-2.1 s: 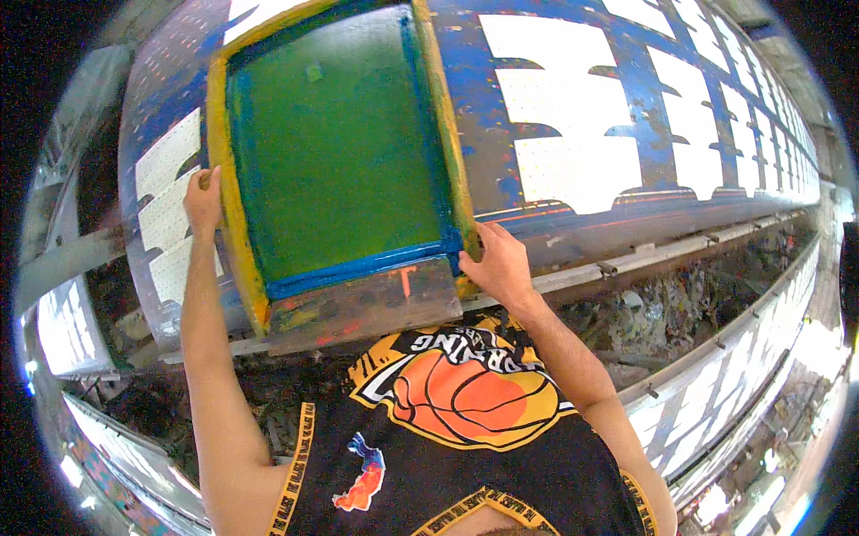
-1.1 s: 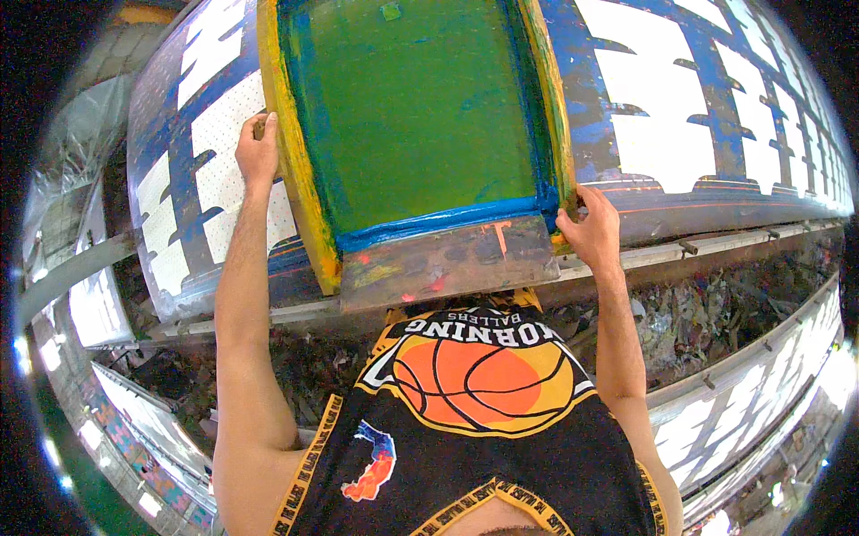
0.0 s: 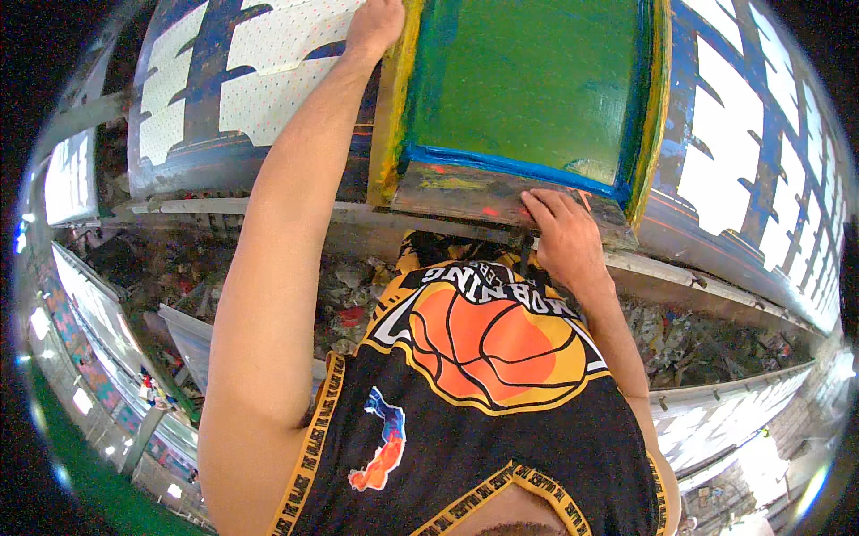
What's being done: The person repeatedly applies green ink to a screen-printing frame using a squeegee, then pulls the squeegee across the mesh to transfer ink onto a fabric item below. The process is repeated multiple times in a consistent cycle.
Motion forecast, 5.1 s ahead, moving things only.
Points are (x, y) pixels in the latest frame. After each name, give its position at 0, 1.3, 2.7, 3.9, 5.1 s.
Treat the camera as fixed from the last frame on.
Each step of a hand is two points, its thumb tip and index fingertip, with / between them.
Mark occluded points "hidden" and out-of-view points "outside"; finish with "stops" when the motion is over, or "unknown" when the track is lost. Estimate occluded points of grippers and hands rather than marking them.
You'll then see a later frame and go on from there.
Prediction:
yellow screen-printing frame with green mesh: (528, 78) (540, 80) (539, 78) (534, 55) (661, 103)
paint-stained wooden squeegee: (510, 198) (549, 74) (544, 94) (521, 210) (630, 228)
left hand: outside outside/(412, 4) outside (412, 2)/(391, 0) outside
right hand: (544, 230)/(528, 197) (578, 92)/(569, 63) (580, 105)/(565, 91) (615, 206)/(621, 190) (714, 210)/(720, 201)

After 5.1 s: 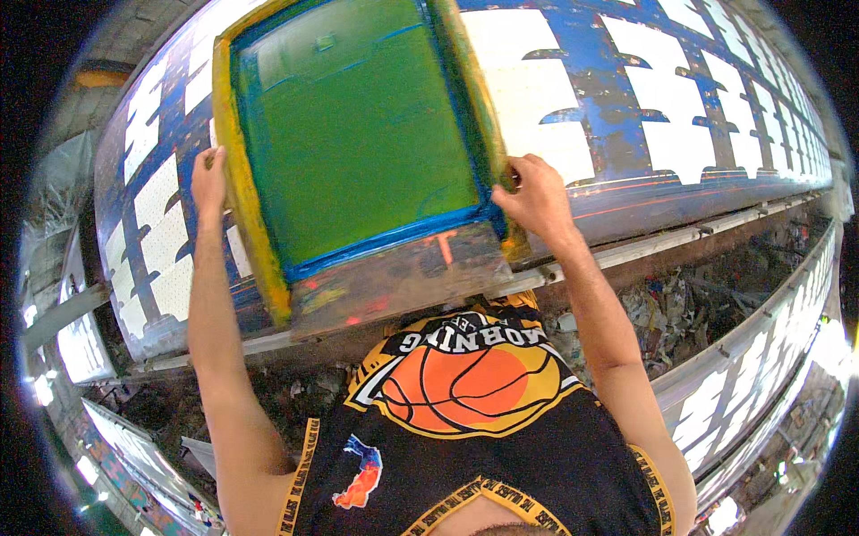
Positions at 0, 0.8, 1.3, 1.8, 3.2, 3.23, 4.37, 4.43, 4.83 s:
yellow screen-printing frame with green mesh: (360, 141) (492, 124) (483, 133) (492, 141) (485, 125) (485, 125) (488, 133) stops
paint-stained wooden squeegee: (400, 279) (526, 260) (526, 262) (521, 245) outside outside (514, 210) (515, 228) (514, 241)
left hand: (220, 148)/(214, 151) (339, 111)/(321, 116) (353, 108)/(331, 113) (367, 99)/(353, 100) (349, 115)/(348, 120) (350, 116)/(347, 121) (353, 97)/(349, 105) (358, 96)/(350, 105) (358, 101)/(344, 101)
right hand: (497, 189)/(508, 170) (606, 191)/(611, 174) (566, 272)/(554, 241) (565, 244)/(541, 225) outside outside (551, 208)/(528, 198) (552, 224)/(530, 210) (554, 240)/(533, 225)

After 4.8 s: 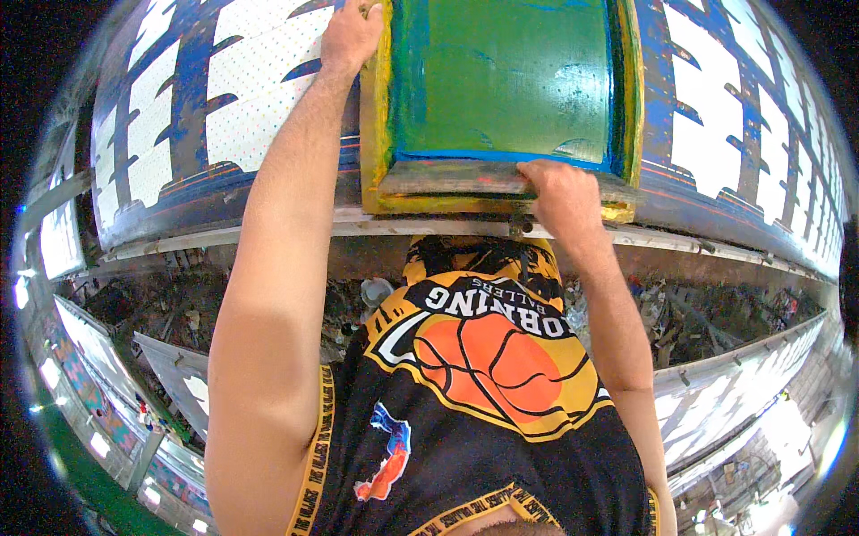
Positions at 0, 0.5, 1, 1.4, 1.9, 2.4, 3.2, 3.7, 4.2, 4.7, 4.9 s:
yellow screen-printing frame with green mesh: (507, 74) (496, 65) (513, 52) (529, 50) (682, 92) (702, 122) (683, 125) (689, 126) (688, 128) (692, 111) (691, 113)
paint-stained wooden squeegee: (499, 180) (513, 204) (502, 206) (514, 210) (673, 216) (687, 230) (696, 220) (699, 213) (699, 135) (688, 13) outside
left hand: (375, 6)/(361, 6) (359, 11)/(344, 11) (355, 15)/(343, 18) (347, 14)/(334, 17) (575, 7)/outside (623, 38)/(599, 24) (630, 39)/(612, 31) (630, 35)/(616, 34) (629, 37)/(613, 35) (632, 42)/(616, 42) (633, 43)/(618, 44)
right hand: (545, 191)/(525, 168) (603, 195)/(609, 170) (611, 162)/(627, 140) (638, 163)/(653, 136) (730, 188)/(737, 170) (735, 201)/(741, 184) (708, 234)/(706, 216) (721, 228)/(714, 204) (718, 152)/(710, 130) (698, 26)/(697, 22) (694, 8)/(697, 4)

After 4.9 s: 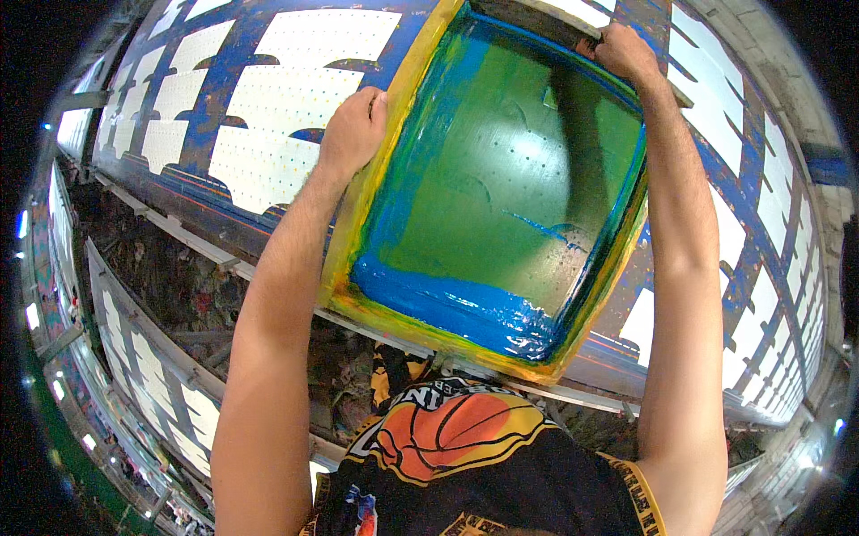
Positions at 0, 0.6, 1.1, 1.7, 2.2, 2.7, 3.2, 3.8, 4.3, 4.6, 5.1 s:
yellow screen-printing frame with green mesh: (497, 188) (495, 202) (501, 197) (506, 185) (518, 182) (518, 186) (599, 241) (664, 310) (660, 302) (636, 277) (651, 301)
paint-stained wooden squeegee: (580, 33) (534, 123) (450, 311) (437, 345) (437, 326) (437, 333) (512, 371) (610, 386) (604, 381) (632, 404) (630, 386)
left hand: (382, 96)/(379, 99) (389, 90)/(383, 91) (401, 82)/(396, 86) (396, 86)/(385, 76) (381, 88)/(371, 83) (371, 88)/(363, 81) (467, 70)/(450, 60) (639, 188)/(619, 163) (620, 181)/(597, 162) (624, 189)/(603, 169) (635, 197)/(618, 186)
right hand: (580, 43)/(600, 41) (542, 135)/(563, 129) (483, 330)/(470, 299) (474, 361)/(488, 324) (569, 299)/(584, 291) (571, 307)/(586, 293) (641, 344)/(651, 336) (693, 359)/(698, 348) (688, 355)/(704, 343) (629, 419)/(642, 396) (647, 398)/(644, 379)

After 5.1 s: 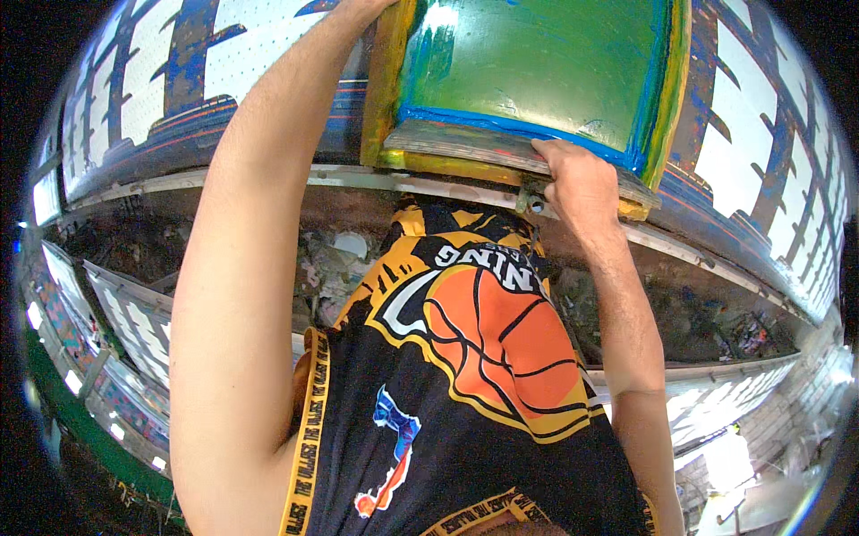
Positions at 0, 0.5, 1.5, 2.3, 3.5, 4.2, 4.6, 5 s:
yellow screen-printing frame with green mesh: (537, 56) (550, 54) (552, 24) (559, 53) (564, 39) (575, 40) (652, 79) (723, 163)
paint-stained wooden squeegee: (517, 155) (533, 143) outside (550, 111) (527, 181) (532, 192) (622, 206) (697, 236)
left hand: outside outside outside outside outside outside outside (691, 34)/(664, 16)
right hand: (562, 176)/(541, 143) (574, 172)/(556, 131) outside (592, 128)/(570, 100) (657, 164)/(675, 142) (665, 170)/(683, 143) (721, 182)/(731, 165) (750, 217)/(756, 205)

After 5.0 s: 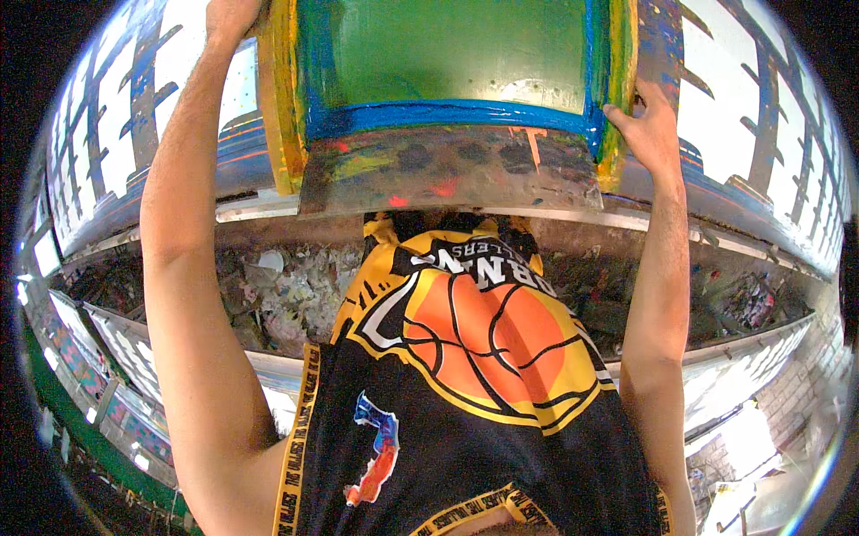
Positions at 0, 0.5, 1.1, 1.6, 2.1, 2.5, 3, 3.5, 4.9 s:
yellow screen-printing frame with green mesh: (450, 40) (470, 56) (466, 43) (458, 30) (450, 18) (443, 6) (450, 11) (453, 39) (490, 23)
paint-stained wooden squeegee: (450, 169) (454, 172) (445, 160) (452, 147) (462, 22) outside hidden (460, 31) (490, 179)
left hand: outside outside outside outside outside outside outside outside (336, 105)/(329, 140)
right hand: (606, 106)/(621, 84) (601, 112)/(619, 89) (491, 186)/(455, 148) (513, 167)/(473, 126) (510, 32)/(484, 3) outside unknown

